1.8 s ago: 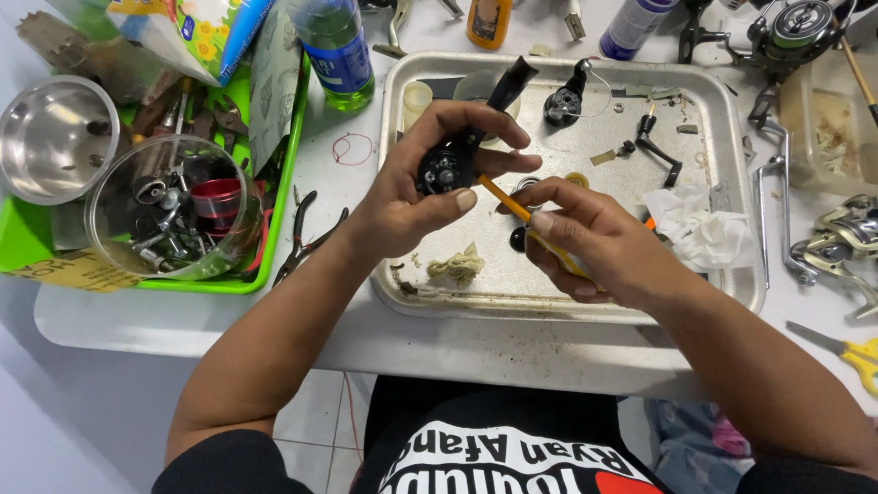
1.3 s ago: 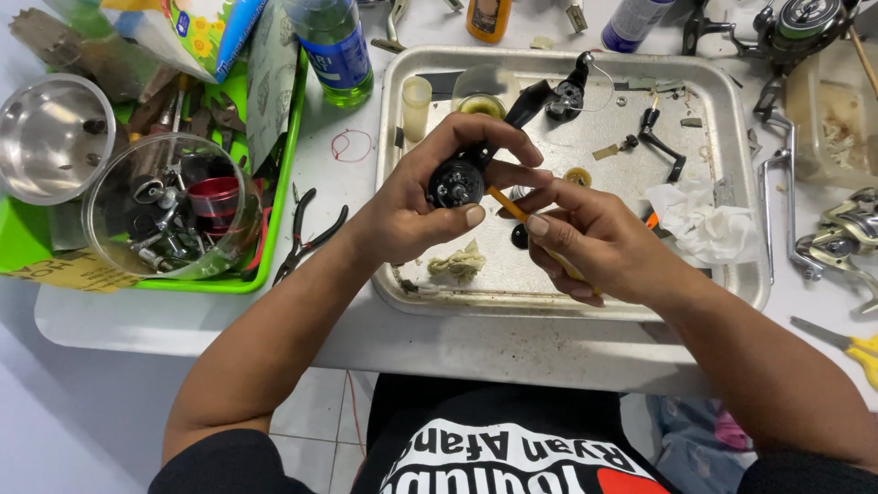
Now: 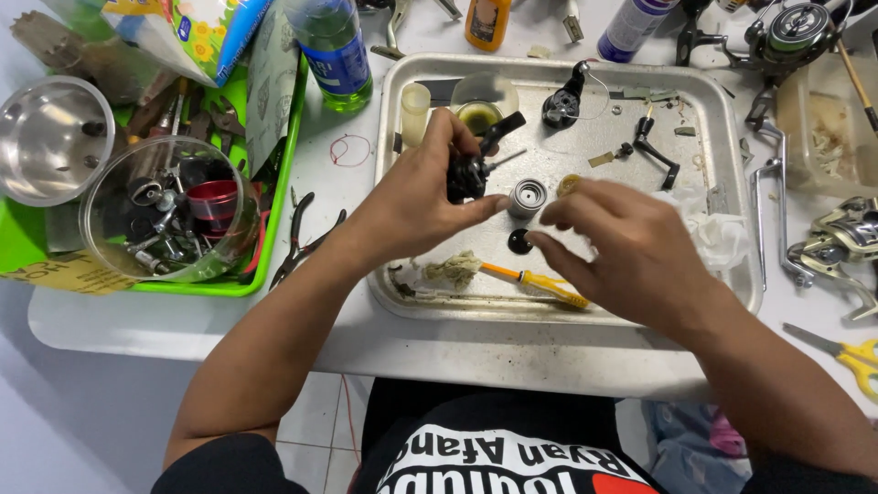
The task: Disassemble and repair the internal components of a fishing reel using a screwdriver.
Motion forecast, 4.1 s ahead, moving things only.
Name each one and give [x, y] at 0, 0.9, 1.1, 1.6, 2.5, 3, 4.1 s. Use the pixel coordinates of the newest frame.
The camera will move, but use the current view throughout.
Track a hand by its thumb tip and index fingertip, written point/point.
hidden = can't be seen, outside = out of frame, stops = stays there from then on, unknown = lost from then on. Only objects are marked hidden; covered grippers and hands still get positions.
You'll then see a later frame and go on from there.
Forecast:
black fishing reel body: [466, 174] [500, 218] stops
left hand: [510, 204]/[467, 158] [538, 255]/[521, 207] [540, 260]/[525, 209] [539, 252]/[525, 208] [540, 253]/[528, 213] [539, 254]/[529, 213] [539, 245]/[529, 208]
right hand: [530, 237]/[547, 228] [543, 228]/[554, 208] [547, 222]/[557, 221] [549, 218]/[554, 214] [551, 217]/[557, 220] [553, 214]/[557, 220] [551, 230]/[547, 215]

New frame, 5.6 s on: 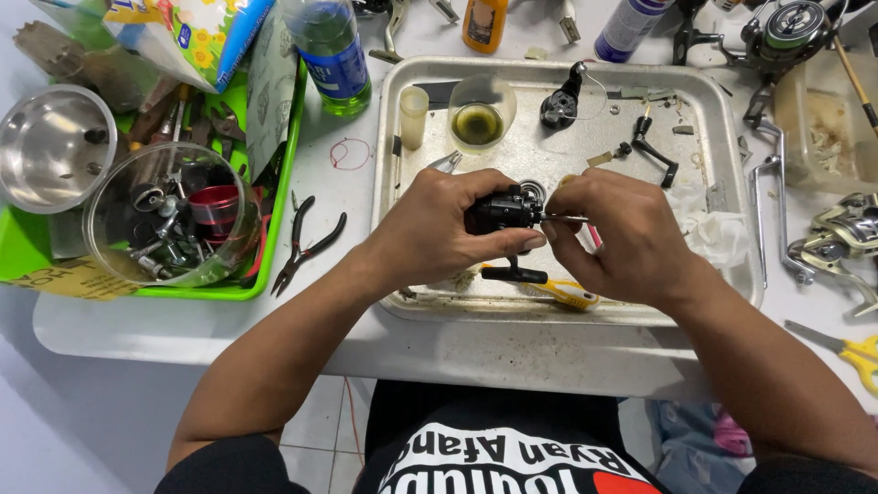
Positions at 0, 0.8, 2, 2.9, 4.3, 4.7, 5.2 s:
black fishing reel body: [502, 211] [406, 89] [386, 106] [434, 131] [461, 120] [475, 124] [496, 117]
silver reel rear cover: [446, 163] [446, 163] hidden [509, 99] [520, 98] [527, 91] [537, 89]
left hand: [534, 238]/[524, 204] [436, 99]/[416, 81] [377, 124]/[381, 67] [428, 148]/[440, 86] [436, 107]/[498, 72] [449, 110]/[509, 68] [481, 150]/[506, 64]
right hand: [547, 217]/[545, 212] [468, 271]/[473, 238] [455, 185]/[420, 163] [534, 119]/[505, 124] [520, 158]/[524, 161] [515, 162]/[531, 153] [520, 161]/[538, 158]

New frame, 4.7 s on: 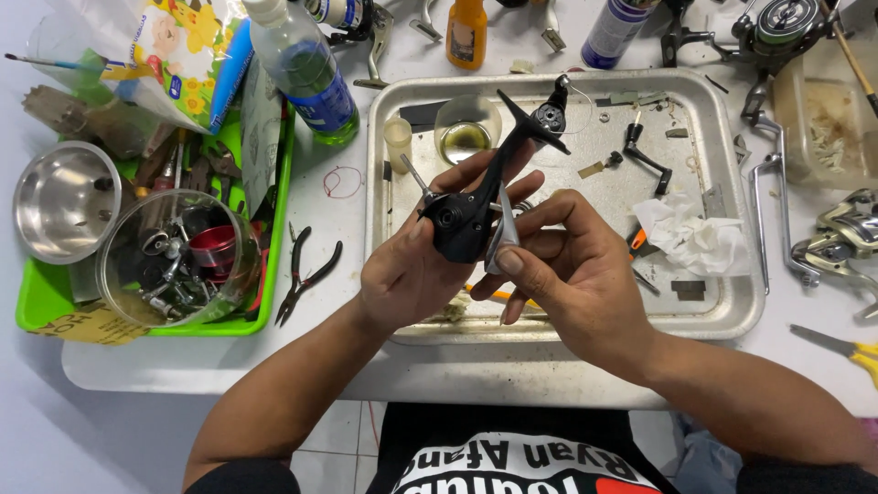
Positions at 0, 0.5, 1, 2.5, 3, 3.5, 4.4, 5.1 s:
black fishing reel body: [460, 225] [477, 233] [475, 218] [492, 239] [485, 226] [468, 217] [455, 213] [472, 229]
silver reel rear cover: [502, 233] [512, 238] [495, 224] [495, 211] hidden hidden hidden hidden
black and orange screwdriver: [637, 239] [637, 239] [637, 239] [637, 239] [637, 239] [637, 239] [655, 228] [592, 220]
left hand: [428, 224]/[493, 157] [463, 270]/[485, 176] [480, 255]/[499, 188] [479, 258]/[486, 180] [506, 272]/[503, 163] [473, 255]/[480, 158] [480, 252]/[485, 155] [496, 279]/[506, 174]
right hand: [505, 258]/[522, 240] [509, 259]/[530, 249] [513, 227]/[516, 219] [529, 212]/[531, 194] [571, 199]/[559, 150] [596, 158]/[605, 151] [658, 249]/[651, 216] [611, 241]/[600, 195]

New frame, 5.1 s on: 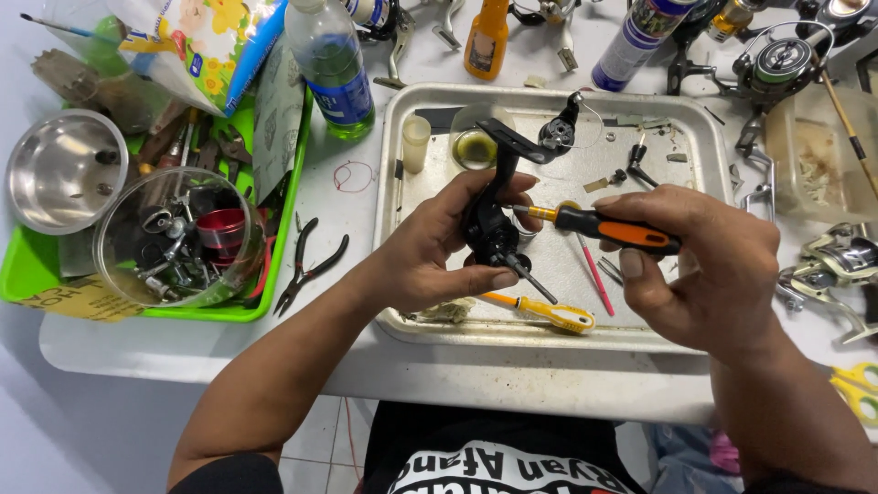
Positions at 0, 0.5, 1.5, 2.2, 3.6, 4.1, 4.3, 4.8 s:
black and orange screwdriver: [606, 229] [593, 236] [584, 233] [570, 233] [587, 229] [581, 233] [571, 226] [577, 226]
left hand: [511, 280]/[526, 180] [513, 284]/[531, 181] [516, 278]/[535, 179] [516, 278]/[535, 183] [523, 262]/[525, 176] stops
right hand: [625, 249]/[616, 207] [621, 250]/[596, 226] [617, 245]/[590, 236] [612, 252]/[588, 233] [563, 251]/[593, 203] [563, 255]/[596, 212] [558, 243]/[577, 216] [558, 238]/[577, 213]

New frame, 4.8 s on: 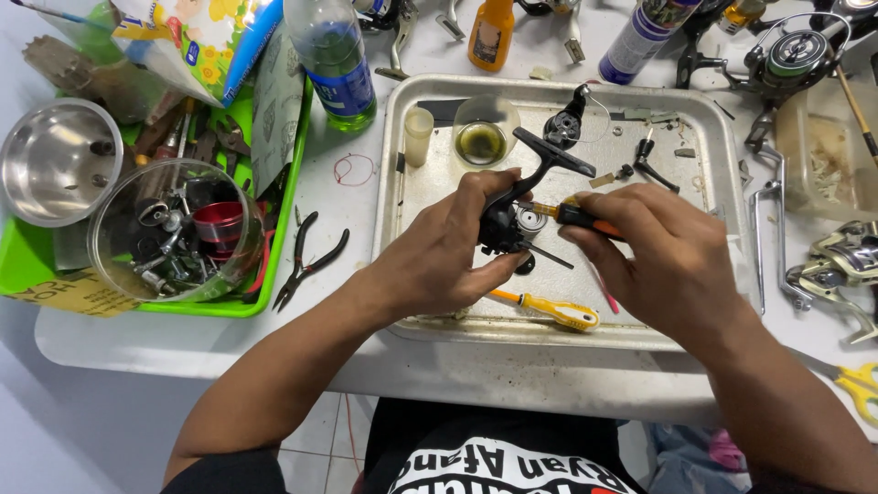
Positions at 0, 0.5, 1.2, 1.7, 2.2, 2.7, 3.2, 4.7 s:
black fishing reel body: [499, 226] [491, 213] [486, 212] [484, 209] [483, 213] [483, 215] [482, 213] [449, 170]
black and orange screwdriver: [584, 220] [594, 203] [574, 205] [581, 215] [584, 212] [586, 213] [584, 216] [598, 234]
left hand: [523, 259]/[515, 176] [523, 248]/[510, 169] [520, 248]/[506, 169] [519, 245]/[503, 168] [517, 248]/[501, 172] [515, 248]/[503, 170] [510, 248]/[503, 174] [412, 141]/[507, 142]
right hand: [564, 232]/[584, 207] [594, 218]/[609, 190] [581, 220]/[585, 186] [580, 231]/[601, 206] [584, 232]/[613, 189] [591, 246]/[620, 203] [605, 235]/[613, 224] [615, 246]/[618, 229]

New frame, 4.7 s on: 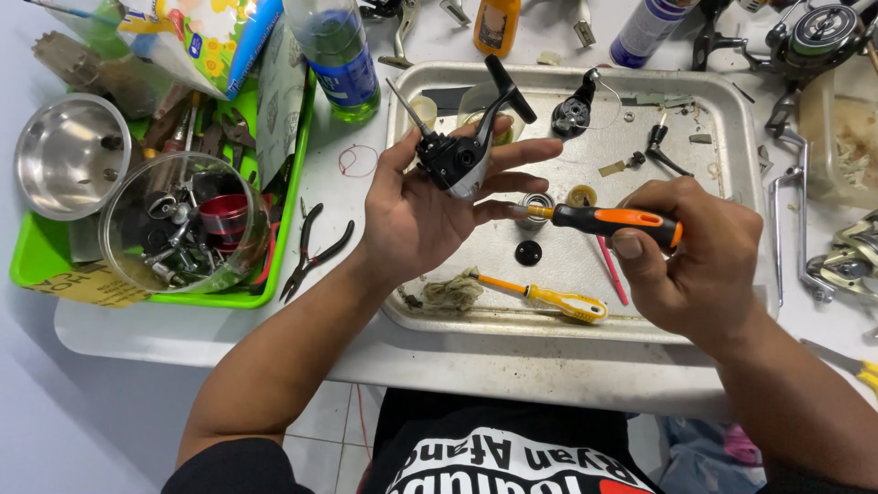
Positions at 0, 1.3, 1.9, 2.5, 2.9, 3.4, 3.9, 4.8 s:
black fishing reel body: [451, 158] [471, 205] [506, 260] [511, 241] [519, 205] [532, 211] [526, 206] [514, 208]
silver reel rear cover: [471, 180] [497, 224] hidden hidden [536, 225] [553, 229] [549, 224] [542, 222]
black and orange screwdriver: [606, 222] [600, 245] [566, 251] [556, 267] [564, 240] [579, 242] [576, 244] [666, 239]
left hand: [413, 128]/[511, 128] [475, 217]/[523, 157] [515, 302]/[561, 209] [509, 276]/[546, 180] [497, 207]/[560, 177] [526, 220]/[558, 240] [531, 213]/[553, 211] [524, 236]/[543, 173]
right hand: [624, 235]/[628, 217] [607, 250]/[592, 230] [547, 259]/[522, 247] [516, 279]/[516, 230] [528, 252]/[523, 228] [534, 231]/[553, 180] [534, 223]/[551, 181] [614, 197]/[627, 194]

